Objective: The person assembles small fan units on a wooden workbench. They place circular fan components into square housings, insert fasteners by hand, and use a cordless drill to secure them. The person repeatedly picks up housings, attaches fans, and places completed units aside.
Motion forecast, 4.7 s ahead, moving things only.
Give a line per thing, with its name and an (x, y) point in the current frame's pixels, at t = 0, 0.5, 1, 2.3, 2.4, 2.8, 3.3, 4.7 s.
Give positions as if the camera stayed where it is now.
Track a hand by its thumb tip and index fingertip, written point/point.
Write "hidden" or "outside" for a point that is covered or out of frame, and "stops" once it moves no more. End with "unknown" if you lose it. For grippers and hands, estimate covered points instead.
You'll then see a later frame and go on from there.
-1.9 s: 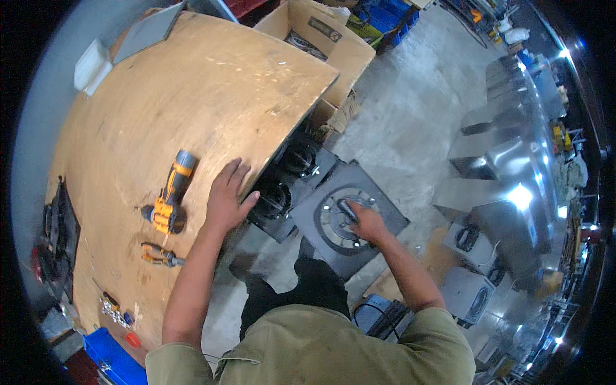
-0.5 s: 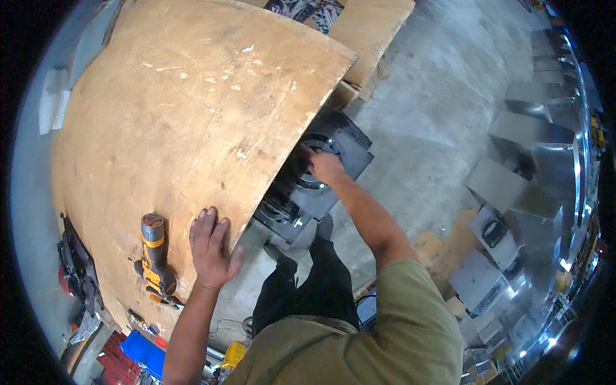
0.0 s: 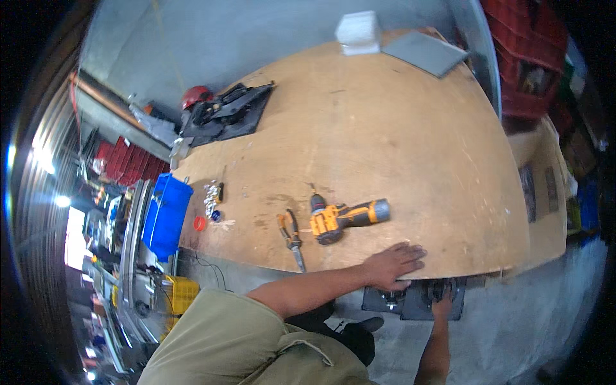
black square fan housing: (243, 108) (243, 108) (244, 103) (247, 167) (251, 173) (266, 189) (275, 188) (251, 182)
left hand: (406, 284)/(420, 263) (364, 268)/(379, 251) (220, 112)/(216, 109) (226, 163)/(224, 158) (232, 170)/(230, 165) (259, 199)/(252, 192) (217, 212)/(214, 211) (220, 233)/(217, 227)
right hand: (435, 295)/(448, 284) (446, 312)/(460, 305) (381, 299)/(405, 297) (413, 270)/(432, 262) (414, 255)/(431, 245) (329, 195)/(333, 187) (279, 223)/(275, 188) unknown

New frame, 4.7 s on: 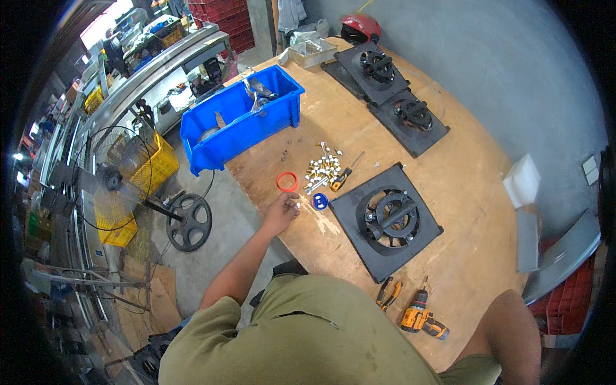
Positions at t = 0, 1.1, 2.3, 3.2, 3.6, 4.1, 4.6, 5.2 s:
dull gray slotted metal disc: (320, 201) (320, 201) (320, 207) (343, 178) (359, 176) (349, 173) (349, 179) (350, 173)
small brass fitting: (295, 204) hidden hidden (339, 167) (340, 175) (342, 174) (343, 179) (343, 182)
left hand: (297, 209)/(297, 198) (318, 201)/(317, 198) (282, 170)/(285, 163) (336, 161)/(339, 162) (340, 179)/(345, 173) (341, 179)/(346, 170) (338, 184)/(348, 173) (341, 184)/(353, 174)

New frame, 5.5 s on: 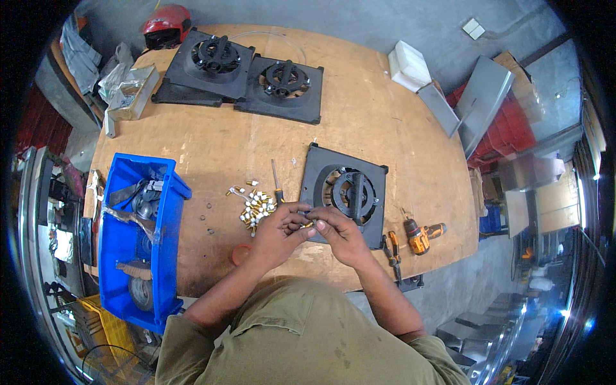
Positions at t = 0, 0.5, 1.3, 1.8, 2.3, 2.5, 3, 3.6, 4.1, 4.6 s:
dull gray slotted metal disc: (309, 218) (312, 211) (383, 256) (363, 273) (328, 268) (326, 245) (341, 224) stops
small brass fitting: (308, 225) hidden hidden hidden hidden hidden (341, 233) stops
left hand: (312, 231)/(306, 207) (304, 210)/(301, 191) (377, 249)/(376, 251) (365, 277)/(364, 260) (326, 267)/(325, 263) (325, 247)/(323, 242) (338, 221)/(339, 226) (336, 216)/(338, 223) stops
right hand: (316, 224)/(309, 214) (314, 221)/(312, 204) (385, 272)/(388, 258) (359, 283)/(363, 266) (333, 285)/(338, 265) (332, 263)/(341, 244) (340, 239)/(352, 223) (342, 232)/(350, 220) (343, 236)/(348, 229) (337, 235)/(343, 228)

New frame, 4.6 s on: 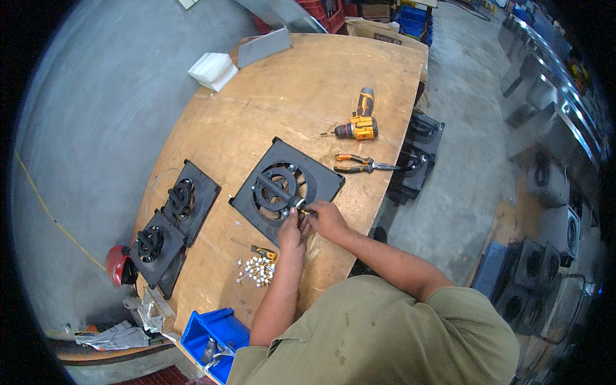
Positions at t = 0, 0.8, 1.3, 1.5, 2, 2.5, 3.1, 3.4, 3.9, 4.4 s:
dull gray slotted metal disc: (299, 204) (302, 203) (300, 203) (305, 201) (323, 218) (262, 272) (263, 283) (261, 288) (250, 300) (253, 295)
small brass fitting: (306, 212) (308, 209) (307, 210) (317, 213) (340, 219) (344, 241) (336, 245) (332, 248) hidden hidden
left hand: (291, 209)/(300, 210) (291, 203)/(300, 202) (294, 206)/(301, 204) (299, 203)/(305, 202) (314, 217)/(321, 217) (263, 278)/(257, 268) (259, 288)/(261, 281) (257, 292)/(258, 289) (247, 302)/(248, 300) (251, 299)/(252, 296)
right hand: (308, 217)/(307, 208) (303, 212)/(305, 207) (304, 213)/(305, 206) (310, 210)/(311, 205) (339, 219)/(341, 217) (342, 246)/(341, 240) (334, 248)/(333, 243) (331, 251)/(329, 244) (306, 263)/(304, 261) (304, 269)/(302, 265)

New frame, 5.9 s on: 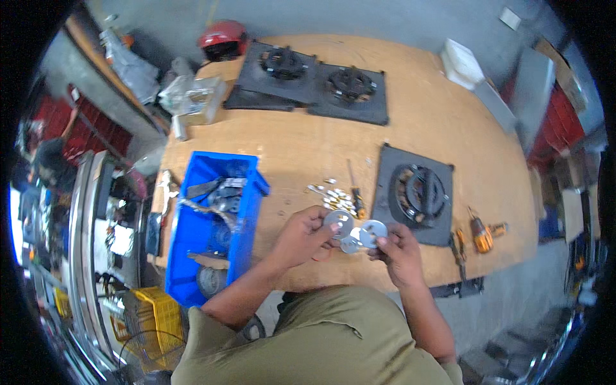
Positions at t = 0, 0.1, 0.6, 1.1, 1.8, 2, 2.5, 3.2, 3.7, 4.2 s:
dull gray slotted metal disc: (338, 224) (322, 212) hidden hidden hidden hidden hidden hidden hidden hidden
shiny slotted metal disc: (372, 233) (379, 235) (403, 249) (363, 264) (353, 245) (381, 241) (430, 225) (428, 226) (438, 219) (440, 218)
small brass fitting: hidden hidden hidden hidden (385, 260) (389, 259) (415, 238) (413, 226) (426, 222) (428, 219)
left hand: (333, 223)/(334, 218) (313, 206)/(315, 202) (221, 190)/(217, 182) (332, 256)/(333, 237) (346, 240)/(345, 237) (374, 237)/(374, 232) (414, 226)/(425, 217) (410, 221)/(427, 221) (417, 216)/(436, 216) (418, 216)/(436, 213)
right hand: (379, 239)/(382, 231) (386, 241)/(391, 233) (409, 252)/(411, 247) (367, 266)/(367, 256) (383, 266)/(386, 258) (386, 260)/(390, 256) (412, 238)/(414, 236) (409, 225)/(413, 224) (422, 222)/(426, 219) (425, 221)/(430, 218)

